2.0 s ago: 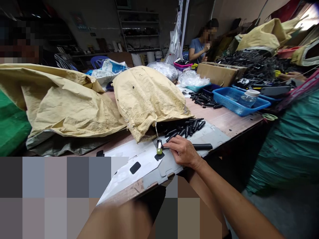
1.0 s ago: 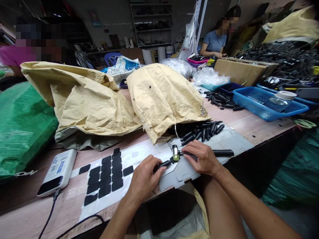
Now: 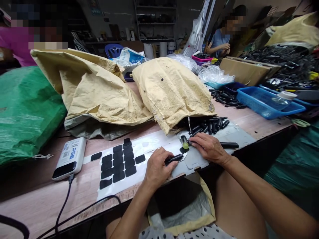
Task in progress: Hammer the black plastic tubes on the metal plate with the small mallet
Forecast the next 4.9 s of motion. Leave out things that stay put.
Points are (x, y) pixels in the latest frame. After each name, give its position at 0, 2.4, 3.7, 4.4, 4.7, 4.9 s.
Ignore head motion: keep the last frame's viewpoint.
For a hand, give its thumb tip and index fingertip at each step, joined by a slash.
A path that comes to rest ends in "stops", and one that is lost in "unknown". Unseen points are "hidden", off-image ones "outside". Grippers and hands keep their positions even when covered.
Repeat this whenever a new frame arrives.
small mallet with yellow-green tip and black handle: (185, 143) (189, 146) (190, 147) (185, 148) (179, 156) (185, 149)
black plastic tube: hidden hidden (178, 158) (173, 160) (171, 160) (174, 160)
left hand: (176, 161)/(175, 158) (180, 209)/(181, 200) (177, 161)/(176, 159) (174, 163)/(175, 159) stops
right hand: (195, 144)/(190, 140) (201, 145)/(194, 142) (201, 147)/(197, 144) (196, 152)/(189, 146) (194, 157)/(182, 154) (196, 155)/(187, 150)

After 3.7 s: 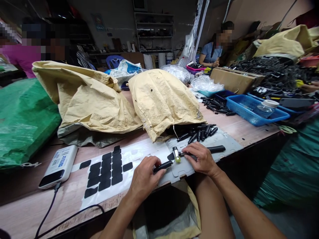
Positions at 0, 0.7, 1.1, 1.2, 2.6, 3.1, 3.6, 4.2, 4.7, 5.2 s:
small mallet with yellow-green tip and black handle: (177, 155) (168, 157) (162, 165) (169, 158) (174, 152) (210, 149) (212, 149) (174, 152) (167, 157) (166, 159)
black plastic tube: (163, 166) (159, 168) (157, 168) (160, 168) hidden hidden hidden hidden hidden hidden
left hand: (162, 169)/(161, 168) (160, 172)/(161, 168) (159, 171)/(161, 168) (159, 172)/(161, 168) (167, 210)/(168, 201) (192, 165)/(193, 163) (182, 138)/(182, 138) (160, 170)/(160, 168) (159, 172)/(158, 169) (159, 172)/(159, 170)
right hand: (187, 155)/(183, 152) (179, 160)/(171, 155) (177, 166)/(165, 163) (179, 163)/(169, 158) (186, 152)/(178, 149) (187, 155)/(179, 151) (189, 154)/(179, 151) (183, 153)/(179, 150) (178, 159)/(169, 153) (178, 164)/(167, 159)

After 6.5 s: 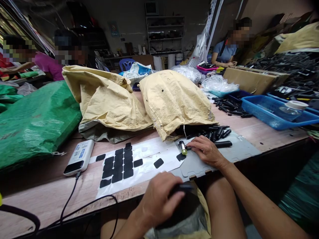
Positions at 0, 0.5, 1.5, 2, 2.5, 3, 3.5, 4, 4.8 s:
small mallet with yellow-green tip and black handle: (183, 148) (184, 149) (223, 146) (184, 149) (176, 155) (176, 156) (182, 151) stops
black plastic tube: hidden hidden (187, 141) (168, 165) (166, 166) (167, 165) (166, 163) (167, 162) hidden
right hand: (194, 148)/(187, 146) (195, 148)/(188, 146) (196, 150)/(190, 147) (194, 149)/(189, 147) (189, 158)/(180, 151) (188, 163)/(177, 158) (192, 152)/(185, 149) stops

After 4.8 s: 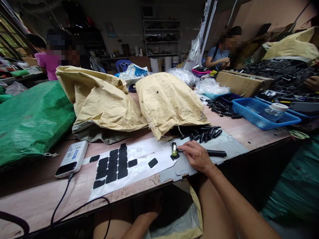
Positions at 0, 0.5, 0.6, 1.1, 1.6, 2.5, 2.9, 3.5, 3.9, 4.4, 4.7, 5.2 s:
small mallet with yellow-green tip and black handle: (174, 149) (211, 153) (176, 152) (175, 150) (174, 149) (166, 157) (160, 165) (172, 153) stops
black plastic tube: hidden hidden hidden hidden (171, 157) (160, 166) (156, 167) (160, 166) (160, 167) (191, 225) hidden hidden
left hand: (162, 204)/(164, 197) (190, 149)/(191, 153) (185, 134)/(186, 136) (181, 127)/(183, 127) (173, 161)/(172, 159) (163, 169)/(162, 164) (162, 169)/(160, 167) (160, 170)/(161, 165) (161, 170)/(161, 165) (188, 234)/(191, 227) (163, 204)/(165, 200) (193, 237)/outside
right hand: (187, 150)/(177, 147) (187, 152)/(179, 149) (187, 152)/(178, 149) (186, 151)/(178, 148) (187, 151)/(178, 148) (179, 160)/(169, 154) (175, 167)/(162, 162) (182, 157)/(174, 152) (184, 152)/(176, 151) stops

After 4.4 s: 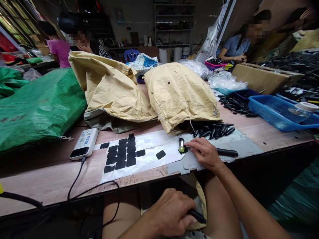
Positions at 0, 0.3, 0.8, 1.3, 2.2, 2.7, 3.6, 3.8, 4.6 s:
small mallet with yellow-green tip and black handle: (182, 145) (182, 145) (181, 145) (220, 151) (182, 145) (182, 145) (175, 152) (178, 152) (185, 148)
left hand: (193, 224)/(196, 217) (166, 193)/(169, 190) (201, 228)/(203, 232) (205, 129)/(205, 125) (169, 159)/(168, 155) (166, 159)/(168, 155) (167, 159)/(169, 156) (166, 160)/(168, 156) (170, 161)/(170, 159)
right hand: (192, 147)/(185, 144) (193, 146)/(185, 144) (193, 147)/(184, 144) (193, 148)/(187, 145) (192, 147)/(185, 144) (192, 149)/(183, 142) (187, 156)/(175, 150) (189, 154)/(179, 150) (196, 147)/(190, 145)

